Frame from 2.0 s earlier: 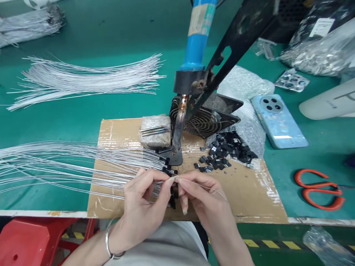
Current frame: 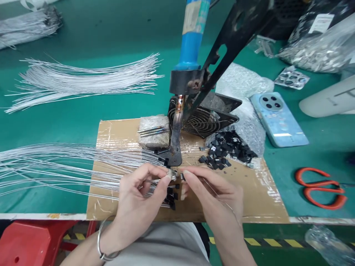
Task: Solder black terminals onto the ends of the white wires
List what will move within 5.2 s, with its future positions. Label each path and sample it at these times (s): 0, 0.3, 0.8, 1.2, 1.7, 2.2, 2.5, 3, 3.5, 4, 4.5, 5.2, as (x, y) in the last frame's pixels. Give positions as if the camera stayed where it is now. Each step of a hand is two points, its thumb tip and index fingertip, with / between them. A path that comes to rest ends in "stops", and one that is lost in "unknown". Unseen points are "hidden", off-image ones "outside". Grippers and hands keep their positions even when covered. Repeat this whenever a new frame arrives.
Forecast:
thin solder wire: (223, 202) (221, 203) (220, 210) (212, 202) (208, 195) (208, 193) stops
small bunch of white wires: (88, 177) (89, 177) (89, 177) (89, 172) (88, 167) (88, 166) (88, 164) (89, 163) (87, 164) stops
small black terminal: (182, 177) (178, 178) (180, 179) (178, 170) (174, 163) (173, 159) stops
left hand: (167, 178)/(168, 183) (170, 179)/(172, 186) (170, 178)/(172, 186) (169, 171)/(171, 177) (167, 165)/(168, 170) (166, 162)/(167, 166) (166, 159)/(167, 163) (166, 157)/(167, 162) (165, 157)/(167, 161) (164, 158)/(167, 162) stops
right hand: (185, 173)/(181, 172) (180, 175)/(176, 173) (190, 174)/(176, 172) (197, 177)/(191, 181) (198, 172)/(197, 194) (187, 177)/(192, 187) (188, 170)/(193, 184) (188, 170)/(193, 183) (188, 170)/(193, 183) (188, 168)/(192, 182) (187, 169)/(192, 184) (185, 170)/(191, 183)

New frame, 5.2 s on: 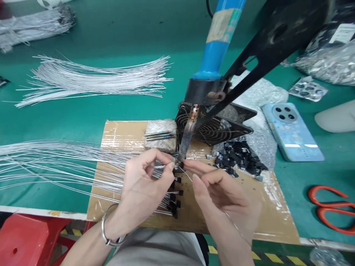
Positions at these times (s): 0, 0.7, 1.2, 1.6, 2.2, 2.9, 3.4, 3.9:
right hand: (192, 179)/(198, 193) (191, 178)/(197, 194) (191, 178)/(197, 193) (190, 180)/(196, 194) (188, 181)/(194, 192) (188, 179)/(193, 191) (188, 180)/(192, 192) (187, 178)/(190, 189)

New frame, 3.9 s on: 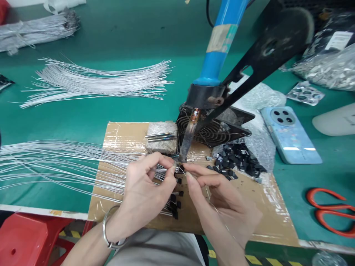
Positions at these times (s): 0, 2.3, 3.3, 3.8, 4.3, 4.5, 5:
thin solder wire: (215, 209) (256, 195) (222, 215) (198, 229) (216, 227) (211, 223) (204, 222)
small black terminal: (181, 169) (179, 197) (179, 197) hidden hidden hidden hidden
small bunch of white wires: hidden (98, 86) (71, 164) (80, 196) (75, 173) (68, 171) (85, 185)
left hand: (172, 168)/(176, 174) (97, 86)/(101, 92) (80, 167)/(82, 174) (102, 195)/(104, 202) unknown
right hand: (188, 179)/(191, 189) (236, 170)/(238, 175) unknown

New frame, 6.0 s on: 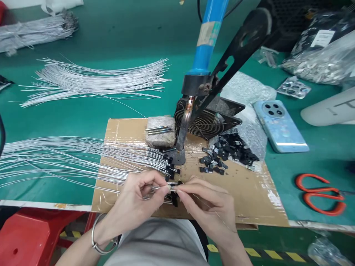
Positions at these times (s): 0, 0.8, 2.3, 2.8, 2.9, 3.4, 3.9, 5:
thin solder wire: (215, 211) (208, 203) (210, 196) (210, 196) (210, 196) (211, 198) (218, 202) (215, 198)
left hand: (168, 186)/(167, 196) (169, 185)/(168, 194) (169, 183)/(170, 192) (170, 179)/(169, 189) (170, 180)/(169, 190) (170, 179)/(170, 191) (170, 177)/(168, 190) (170, 184)/(171, 193)
right hand: (179, 193)/(172, 193) (178, 189)/(174, 185) (181, 183)/(177, 186) (183, 181)/(175, 179) (182, 181)/(176, 181) (182, 180)/(176, 183) (190, 179)/(179, 175) (181, 183)/(179, 190)

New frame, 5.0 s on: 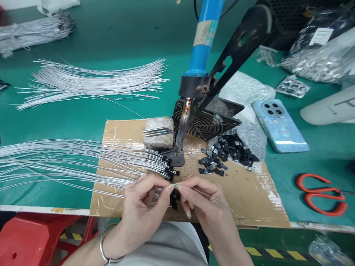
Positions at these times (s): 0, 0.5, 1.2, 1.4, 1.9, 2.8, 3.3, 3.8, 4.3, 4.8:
thin solder wire: (215, 201) (214, 201) (218, 198) (216, 198) (214, 204) (241, 204) (242, 202) (221, 199) (218, 200) (218, 203)
small bunch of white wires: (90, 177) (90, 177) (91, 176) (91, 176) (91, 175) (90, 174) (91, 174) (93, 172) (96, 171) (96, 170)
small black terminal: (201, 171) (201, 171) (201, 171) (201, 171) (201, 171) (203, 174) (203, 175) (183, 177) (179, 179) (180, 176)
left hand: (169, 187)/(170, 196) (169, 186)/(169, 195) (169, 187)/(170, 196) (170, 187)/(170, 196) (169, 181)/(170, 190) (167, 181)/(169, 183) (166, 179)/(169, 183) (169, 179)/(171, 183) (172, 179)/(173, 186) (172, 176)/(172, 183)
right hand: (180, 186)/(178, 193) (181, 186)/(178, 191) (180, 185)/(179, 193) (182, 185)/(180, 191) (188, 184)/(179, 184) (206, 177)/(205, 173) (205, 174)/(204, 173) (185, 176)/(182, 174) (181, 177)/(179, 176) (205, 179)/(188, 163)

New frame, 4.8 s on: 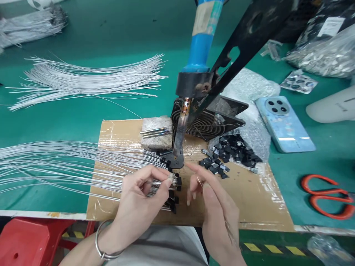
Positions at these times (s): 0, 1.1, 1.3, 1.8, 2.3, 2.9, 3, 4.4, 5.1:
thin solder wire: (219, 211) (211, 193) (210, 191) (211, 191) (211, 192) (211, 194) (211, 194) (209, 195) (208, 196)
small bunch of white wires: (89, 176) (90, 164) (90, 162) (90, 162) (88, 163) (87, 164) stops
small black terminal: (179, 180) (177, 161) stops
left hand: (170, 180)/(170, 188) (169, 163)/(170, 168) (170, 160)/(170, 164) (170, 159)/(170, 164) (169, 159)/(169, 164) (170, 160)/(169, 165) (170, 160)/(169, 165) (169, 161)/(170, 166) (168, 162)/(169, 168)
right hand: (205, 183)/(188, 167) (187, 171)/(194, 184) (186, 168)/(193, 181) (187, 168)/(192, 180) (185, 168)/(192, 181) (185, 169)/(190, 180) (185, 169)/(190, 180) (183, 170)/(186, 178) (183, 170)/(185, 177)

